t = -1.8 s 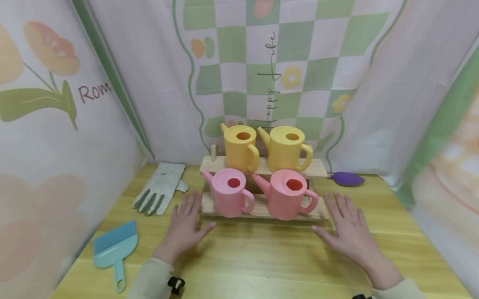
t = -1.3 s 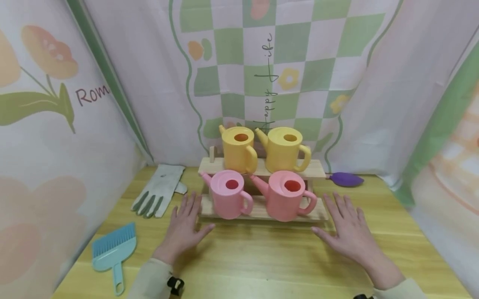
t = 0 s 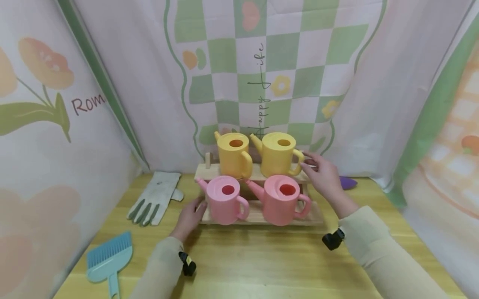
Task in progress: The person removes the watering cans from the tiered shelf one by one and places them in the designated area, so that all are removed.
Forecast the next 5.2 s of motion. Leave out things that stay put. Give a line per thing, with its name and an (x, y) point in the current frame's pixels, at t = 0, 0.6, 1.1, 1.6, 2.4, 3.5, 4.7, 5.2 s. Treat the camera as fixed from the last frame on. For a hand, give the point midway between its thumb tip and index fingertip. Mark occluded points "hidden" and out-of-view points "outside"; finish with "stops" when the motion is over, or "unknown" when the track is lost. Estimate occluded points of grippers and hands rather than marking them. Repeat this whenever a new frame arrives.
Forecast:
light yellow watering can: (277, 154) (278, 154) (295, 146) (326, 146) (349, 163) (335, 185) (325, 188) (325, 188)
right hand: (312, 157) (310, 158) (329, 151) (362, 154) (387, 172) (370, 195) (363, 179) (318, 166)

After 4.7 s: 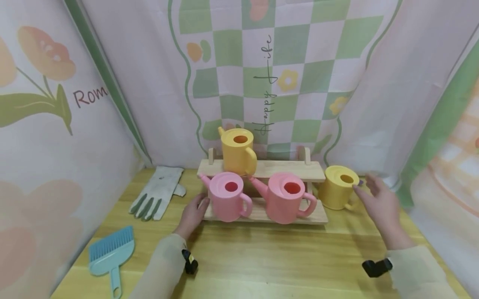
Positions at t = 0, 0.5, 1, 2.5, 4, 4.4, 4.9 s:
golden yellow watering can: (237, 150) (237, 150) (237, 150) (252, 146) (324, 144) (350, 149) (381, 155)
right hand: (371, 179) (325, 164) (281, 160) (282, 152) (361, 151) (388, 157) (419, 167)

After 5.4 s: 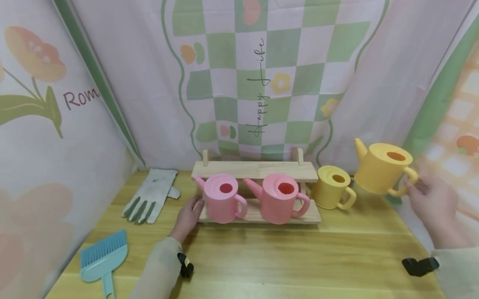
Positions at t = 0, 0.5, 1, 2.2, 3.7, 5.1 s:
golden yellow watering can: (382, 169) (376, 183) (370, 188) stops
coral pink watering can: (278, 199) (278, 199) (278, 199) (278, 199) (279, 199) (296, 199)
right hand: (416, 181) (406, 199) (402, 204) (404, 194) (315, 201) (334, 206)

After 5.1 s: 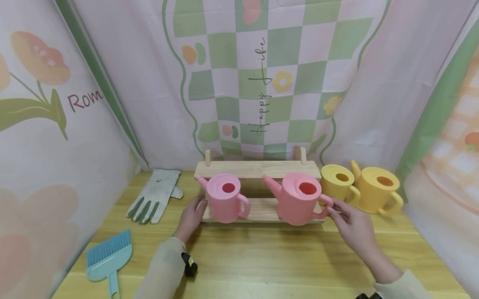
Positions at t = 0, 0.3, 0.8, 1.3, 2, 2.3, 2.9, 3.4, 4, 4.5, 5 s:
coral pink watering can: (299, 199) (310, 198) (326, 200) (346, 206) (357, 216) (355, 219) stops
right hand: (337, 205) (349, 206) (367, 210) (388, 217) (400, 227) (396, 231) (393, 234) (392, 220) (345, 201) (305, 200) (275, 204)

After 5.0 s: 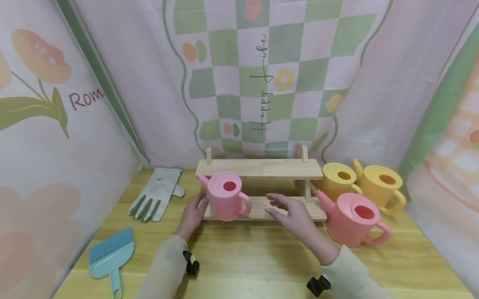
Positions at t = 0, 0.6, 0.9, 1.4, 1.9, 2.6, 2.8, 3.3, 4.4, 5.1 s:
light pink watering can: (225, 196) (225, 196) (225, 197) (235, 198) (253, 197) (281, 191) (290, 189) (319, 185) (394, 183) (422, 203)
right hand: (276, 203) (254, 205) (256, 207) (267, 204) (287, 203) (319, 199) (329, 199) (361, 196) (441, 198) (472, 215)

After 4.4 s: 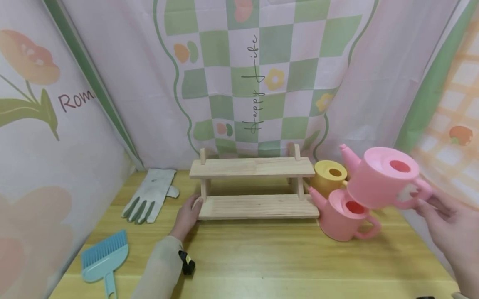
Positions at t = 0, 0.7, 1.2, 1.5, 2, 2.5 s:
light pink watering can: (382, 178) (408, 196) (399, 212) (396, 216) (392, 219) (391, 220)
right hand: (425, 191) (454, 207) (441, 223) (437, 231) (429, 240) (441, 223)

